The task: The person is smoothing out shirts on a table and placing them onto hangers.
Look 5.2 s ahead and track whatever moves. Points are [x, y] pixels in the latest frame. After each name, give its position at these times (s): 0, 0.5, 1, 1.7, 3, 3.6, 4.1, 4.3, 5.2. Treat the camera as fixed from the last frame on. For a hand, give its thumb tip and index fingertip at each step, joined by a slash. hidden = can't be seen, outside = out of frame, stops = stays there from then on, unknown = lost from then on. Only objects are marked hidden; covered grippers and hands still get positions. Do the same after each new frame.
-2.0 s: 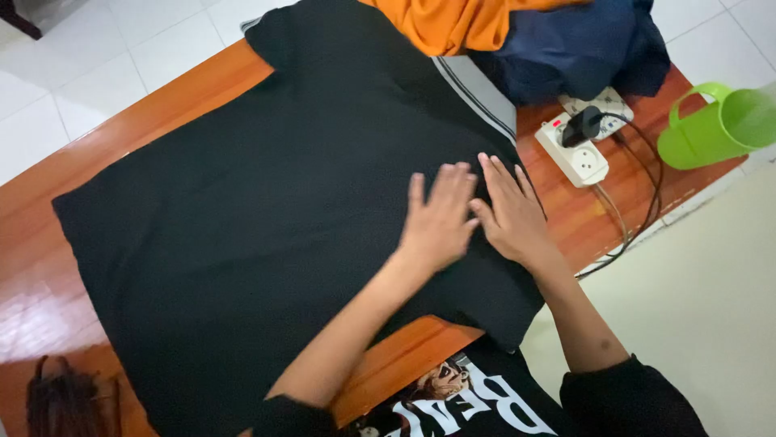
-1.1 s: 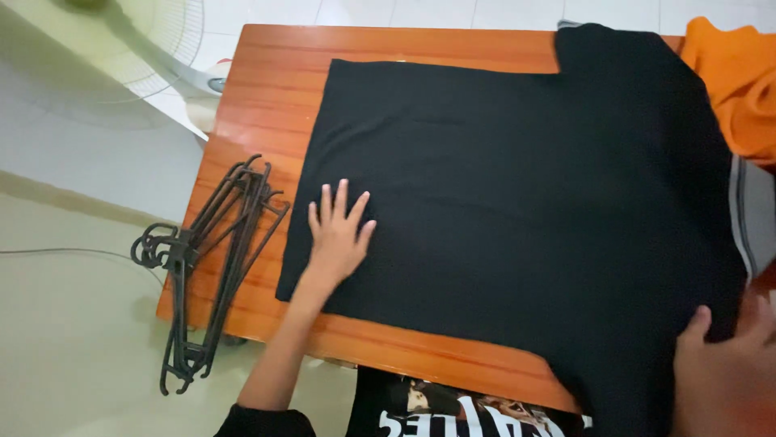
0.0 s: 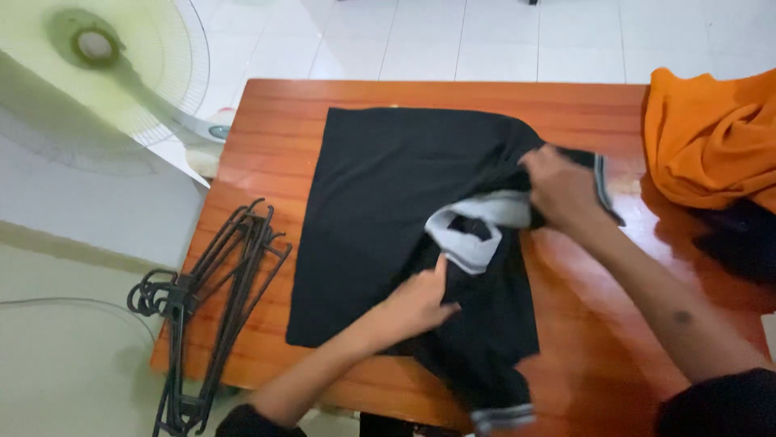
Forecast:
black polo shirt with grey collar: [424, 243] [521, 208] [540, 274] [495, 252] stops
black plastic hanger: hidden hidden hidden hidden hidden hidden [223, 287] [227, 294] [515, 162]
left hand: [448, 302]/[436, 250] [298, 235]/[327, 214] [293, 124]/[317, 104] [442, 254]/[442, 214] [464, 222]/[458, 189] [481, 221]/[472, 185] [466, 215]/[460, 182] stops

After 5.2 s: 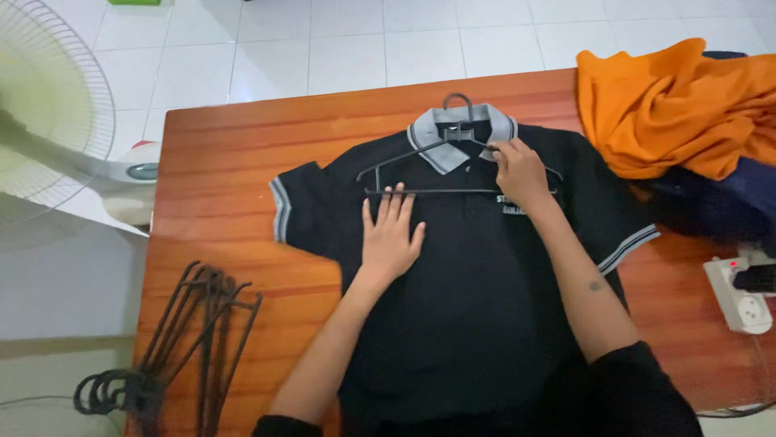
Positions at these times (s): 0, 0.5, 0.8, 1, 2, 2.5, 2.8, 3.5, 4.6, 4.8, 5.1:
black polo shirt with grey collar: [467, 279] [467, 279] [467, 279] [467, 279] [471, 258] [475, 251] [475, 253] [469, 251] [471, 241] [471, 242] [476, 237]
black plastic hanger: [460, 160] [462, 158] [459, 158] [462, 159] [549, 111] [447, 132] [448, 130] [445, 132] [432, 104] [431, 106] [451, 105]
left hand: [421, 225]/[408, 193] [419, 231]/[408, 195] [419, 238]/[410, 202] [412, 234]/[405, 204] [405, 121]/[395, 137] [442, 105]/[427, 118] [429, 121]/[412, 114] [423, 117]/[417, 123] [411, 88]/[404, 90] [408, 92]/[397, 94] [426, 95]/[418, 99]
right hand: [492, 153]/[487, 145] [490, 152]/[489, 138] [493, 156]/[488, 127] [498, 159]/[489, 135] [577, 96]/[581, 97] [466, 129]/[460, 135] [474, 132]/[462, 137] [481, 150]/[487, 123] [544, 141]/[522, 118] [550, 135]/[528, 113] [496, 115]/[494, 98]

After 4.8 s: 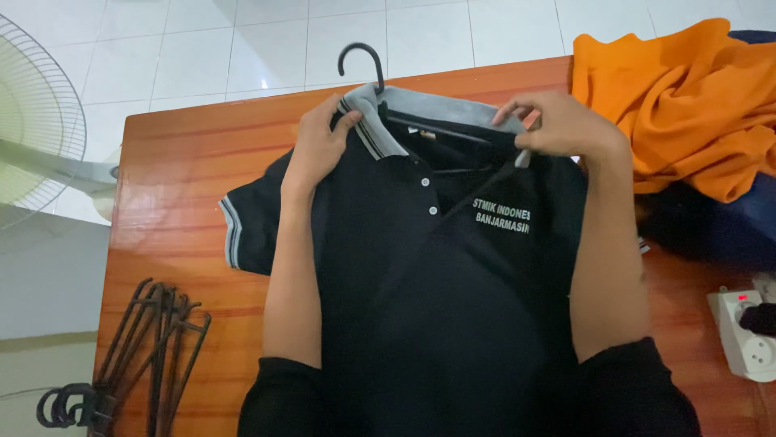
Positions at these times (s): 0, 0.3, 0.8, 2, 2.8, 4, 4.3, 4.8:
black polo shirt with grey collar: [436, 267] [435, 267] [439, 264] [436, 297] stops
black plastic hanger: [386, 124] [402, 126] [436, 112] [417, 141] stops
left hand: [358, 111]/[349, 113] [373, 116]/[368, 119] [358, 111]/[358, 110] [410, 177]/[404, 155] [420, 236]/[423, 234] [431, 236]/[429, 231] stops
right hand: [522, 148]/[498, 123] [451, 135]/[451, 114] [477, 119]/[487, 109] [421, 199]/[427, 192] [433, 242]/[432, 221] [441, 244]/[459, 243] [442, 238]/[454, 232] [441, 241]/[451, 225]

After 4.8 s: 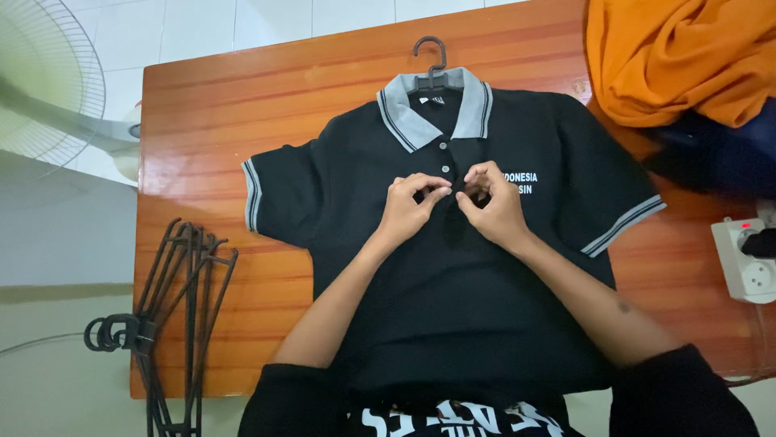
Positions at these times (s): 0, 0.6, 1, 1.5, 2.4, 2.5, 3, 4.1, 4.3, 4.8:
left hand: [447, 191]/[449, 186] [444, 190]/[444, 185] [449, 190]/[443, 184] [439, 191]/[440, 184] [439, 194]/[440, 186] [438, 193]/[439, 185] [442, 202]/[446, 182] [430, 195]/[441, 181] [441, 185]/[443, 172] [444, 183]/[442, 179]
right hand: [457, 196]/[467, 179] [450, 197]/[461, 173] [449, 197]/[462, 175] [448, 201]/[455, 197] [449, 202]/[454, 198] [449, 201]/[453, 197] [451, 199]/[459, 198] [480, 174]/[484, 185] [464, 183]/[480, 187] [457, 181]/[469, 173]

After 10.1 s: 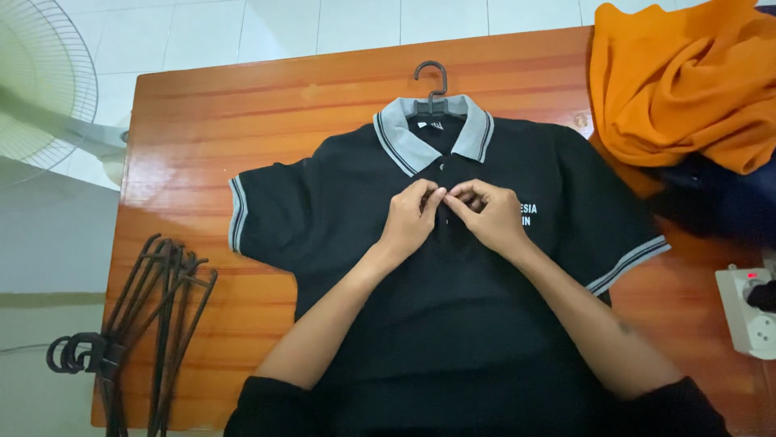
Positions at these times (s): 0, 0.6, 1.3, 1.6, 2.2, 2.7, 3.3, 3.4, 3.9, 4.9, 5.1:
left hand: [443, 190]/[438, 191] [440, 190]/[436, 190] [441, 190]/[437, 187] [436, 190]/[433, 187] [436, 191]/[434, 188] [440, 193]/[436, 188] [439, 193]/[436, 190] [439, 193]/[435, 189] [444, 200]/[436, 191] [440, 181]/[445, 163] [447, 178]/[443, 167]
right hand: [448, 199]/[453, 193] [448, 198]/[452, 193] [449, 195]/[453, 190] [447, 196]/[451, 191] [444, 205]/[450, 193] [449, 199]/[453, 194] [451, 198]/[455, 193] [450, 200]/[454, 194] [452, 197]/[456, 194] [457, 170]/[468, 171] [460, 169]/[468, 169]

